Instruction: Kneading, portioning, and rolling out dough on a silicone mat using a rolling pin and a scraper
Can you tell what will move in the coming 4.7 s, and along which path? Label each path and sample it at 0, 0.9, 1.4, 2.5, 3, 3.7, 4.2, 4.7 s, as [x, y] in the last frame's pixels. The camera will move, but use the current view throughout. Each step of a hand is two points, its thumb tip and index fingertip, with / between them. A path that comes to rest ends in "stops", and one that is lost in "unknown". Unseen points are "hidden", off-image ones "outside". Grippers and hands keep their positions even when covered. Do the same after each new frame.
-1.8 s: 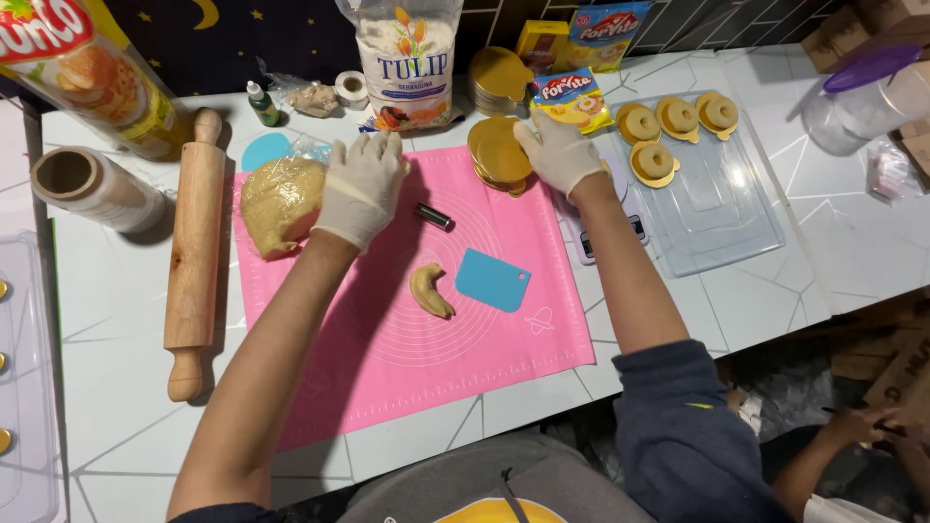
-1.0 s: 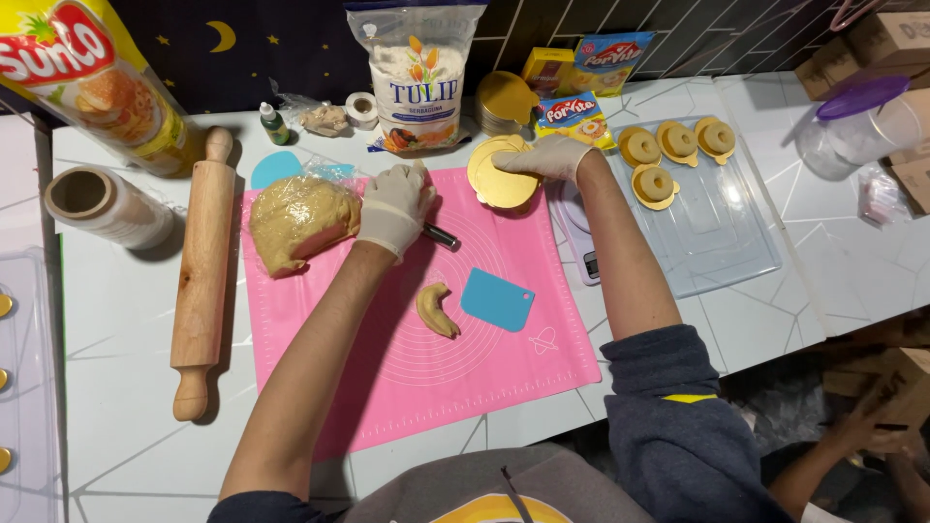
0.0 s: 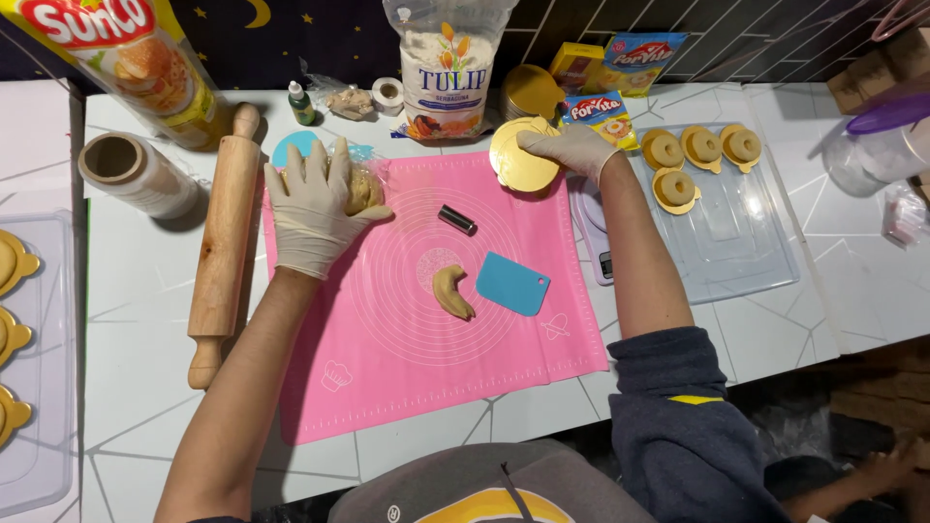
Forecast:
blue plastic dough scraper: [513, 283] [513, 283] [513, 283] [503, 267] [505, 241] stops
small working piece of dough: [449, 292] [449, 292] [449, 292] [449, 285] [426, 267] [432, 275] stops
large dough lump under plastic wrap: [331, 192] [316, 187] [309, 190] stops
pink silicone mat: [437, 283] [430, 275] [421, 266] stops
left hand: [391, 219]/[341, 136] [364, 199]/[318, 136] [460, 284]/[424, 214] [475, 312]/[439, 233] [442, 268]/[422, 235] [447, 282]/[434, 258] stops
right hand: [509, 150]/[535, 155] [511, 126]/[530, 137] [505, 133]/[525, 135] [493, 299]/[529, 250] [516, 237]/[522, 245] [645, 266]/[654, 248] [598, 268]/[658, 236] [612, 268]/[644, 246]

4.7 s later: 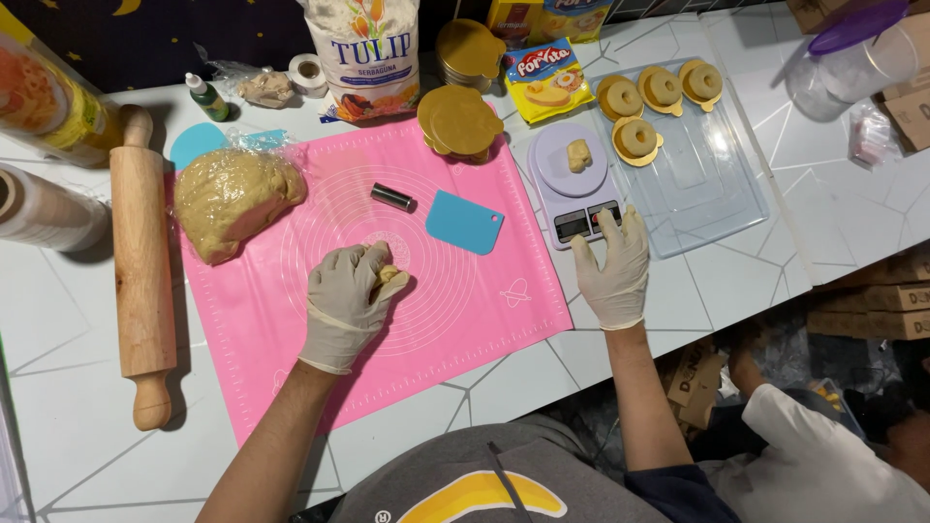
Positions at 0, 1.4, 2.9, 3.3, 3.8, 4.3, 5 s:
blue plastic dough scraper: [465, 222] [465, 222] [445, 220] [458, 216] [370, 255] [345, 229] [453, 207]
small working piece of dough: [387, 275] [378, 272] [391, 266] [394, 268] [372, 277] [367, 279] [389, 259]
left hand: [406, 278]/[384, 252] [388, 302]/[360, 237] [382, 285]/[366, 252] [385, 288]/[369, 263] [383, 286]/[365, 267] [381, 283]/[364, 270] [281, 235]/[269, 225]
right hand: [576, 238]/[605, 211] [369, 284]/[368, 262] [424, 233]/[443, 189] [450, 222]/[475, 227] [384, 261]/[366, 238] [361, 235]/[345, 198] [397, 251]/[399, 223]

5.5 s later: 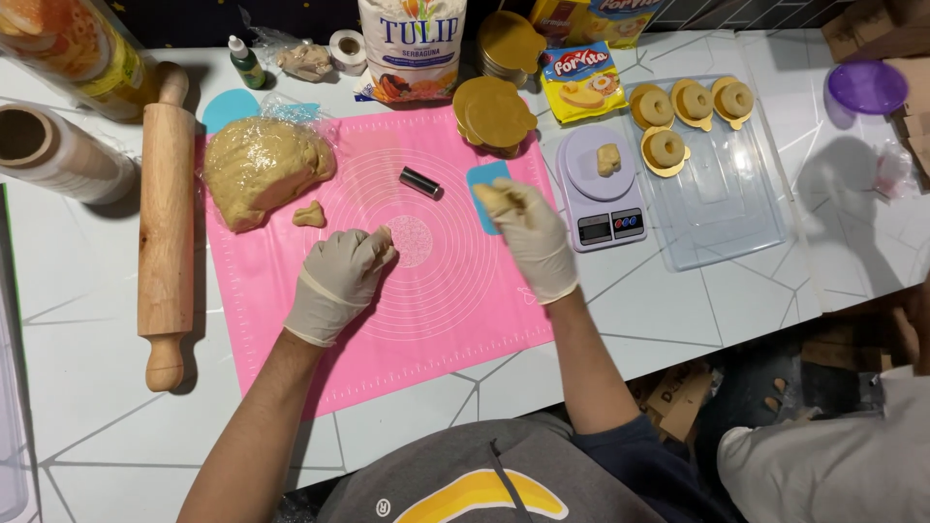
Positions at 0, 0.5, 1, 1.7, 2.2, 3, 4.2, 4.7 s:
blue plastic dough scraper: [488, 189] [488, 189] [488, 189] [488, 189] [488, 189] [484, 188] [407, 191] [482, 188]
small working piece of dough: [501, 202] [586, 163] [586, 163] [587, 157] [433, 238] [431, 249] [410, 251] [434, 243]
left hand: [386, 249]/[387, 235] [383, 246]/[386, 243] [384, 247]/[386, 245] [381, 250]/[385, 245] [385, 248]/[385, 241] [429, 263]/[410, 222] [423, 265]/[405, 224] [328, 204]/[308, 193]
right hand: [488, 205]/[497, 185] [604, 134]/[615, 144] [656, 125]/[650, 139] [575, 163]/[592, 150] [439, 253]/[434, 233] [486, 198]/[505, 208] [427, 213]/[440, 170] [485, 196]/[496, 168]

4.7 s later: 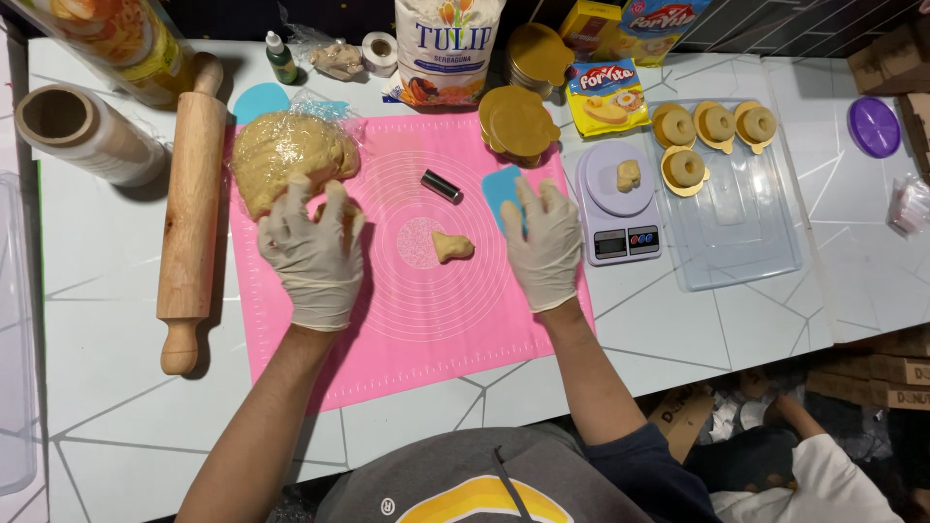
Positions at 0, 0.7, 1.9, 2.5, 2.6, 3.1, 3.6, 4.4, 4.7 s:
blue plastic dough scraper: [504, 196] [513, 201] [513, 201] [513, 201] [513, 201] [508, 194] [458, 245] [413, 219] [501, 204]
small working piece of dough: [452, 247] [606, 173] [609, 180] [463, 248] [436, 275] [435, 270] [430, 271] [411, 273] [435, 259]
left hand: [351, 202]/[334, 190] [366, 215]/[373, 187] [376, 213]/[386, 198] [429, 250]/[427, 223] [449, 274]/[434, 225] [448, 287]/[424, 264] [431, 291]/[409, 260] [418, 285]/[403, 272] [423, 267]/[400, 268]
right hand: [505, 204]/[519, 177] [599, 166]/[618, 180] [530, 201]/[539, 186] [464, 245]/[467, 226] [424, 281]/[427, 261] [482, 207]/[533, 197] [456, 241]/[471, 219] [410, 248]/[414, 200] [504, 194]/[521, 184]

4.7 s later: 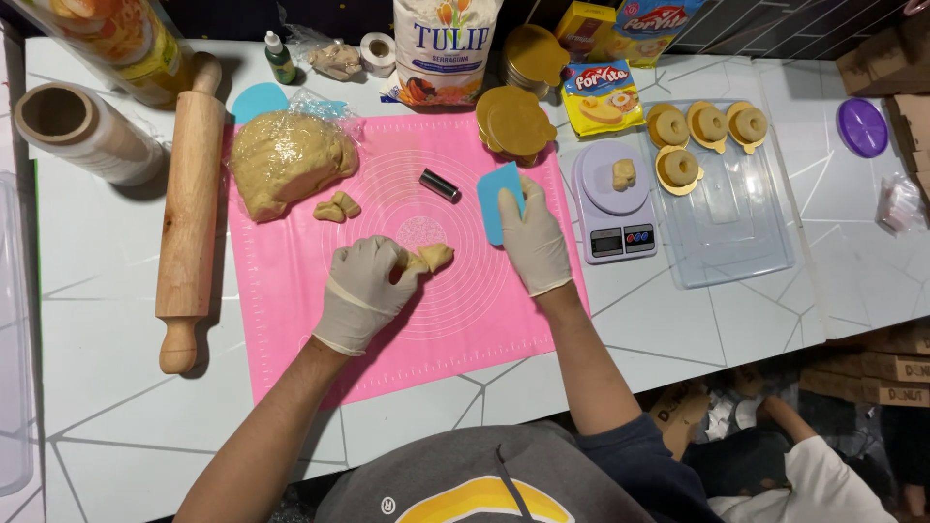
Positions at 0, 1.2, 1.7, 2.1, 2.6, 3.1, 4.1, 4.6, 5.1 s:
blue plastic dough scraper: [500, 202] [507, 204] [507, 204] [507, 204] [507, 204] [507, 204] [507, 204] [505, 201] [451, 237]
small working piece of dough: [434, 257] [610, 172] [610, 172] [610, 172] [610, 172] [605, 172] [439, 261] [441, 263] [427, 267]
left hand: [423, 266]/[400, 267] [379, 225]/[364, 213] [372, 217]/[362, 202] [386, 229]/[348, 215] [326, 187]/[322, 206] [333, 206]/[333, 217] [439, 276]/[427, 222] [426, 279]/[419, 270] [421, 277]/[414, 265]
right hand: [503, 192]/[520, 182] [543, 200]/[543, 196] [468, 252]/[463, 244] [465, 256]/[460, 250] [487, 242]/[483, 230] [589, 173]/[614, 160] [431, 273]/[432, 250] [481, 219]/[536, 198] [453, 240]/[462, 211]

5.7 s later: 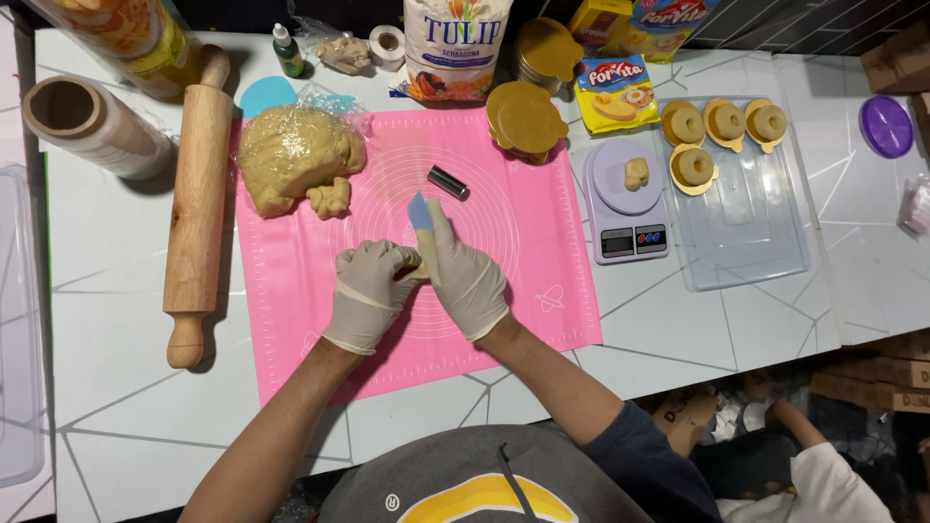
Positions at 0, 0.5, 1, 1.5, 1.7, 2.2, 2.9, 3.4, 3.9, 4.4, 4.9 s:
blue plastic dough scraper: [420, 218] [493, 209] [503, 214] stops
small working piece of dough: [418, 267] [446, 259] [491, 224] [582, 184] [617, 168] stops
large dough lump under plastic wrap: [299, 157] [299, 157] [299, 157] [299, 157] [299, 157] [299, 157] [299, 157] [317, 148] [301, 153] [293, 152] [294, 157]
left hand: [424, 275]/[416, 262] [355, 219]/[347, 223] [332, 216]/[318, 182] [342, 203]/[319, 174] [347, 205]/[330, 170] [357, 203]/[328, 181] [287, 165]/[283, 209] [324, 103]/[319, 121] [368, 202]/[361, 182] [273, 189]/[263, 189] [294, 241]/[288, 237]
right hand: [420, 236]/[426, 192] [507, 198]/[523, 173] [485, 220]/[498, 197] [587, 164]/[601, 154] [471, 255]/[466, 246] [430, 300]/[427, 294] [438, 296]/[432, 290] [441, 293]/[435, 287] [435, 292]/[432, 284] [346, 208]/[329, 163] [366, 204]/[371, 183]

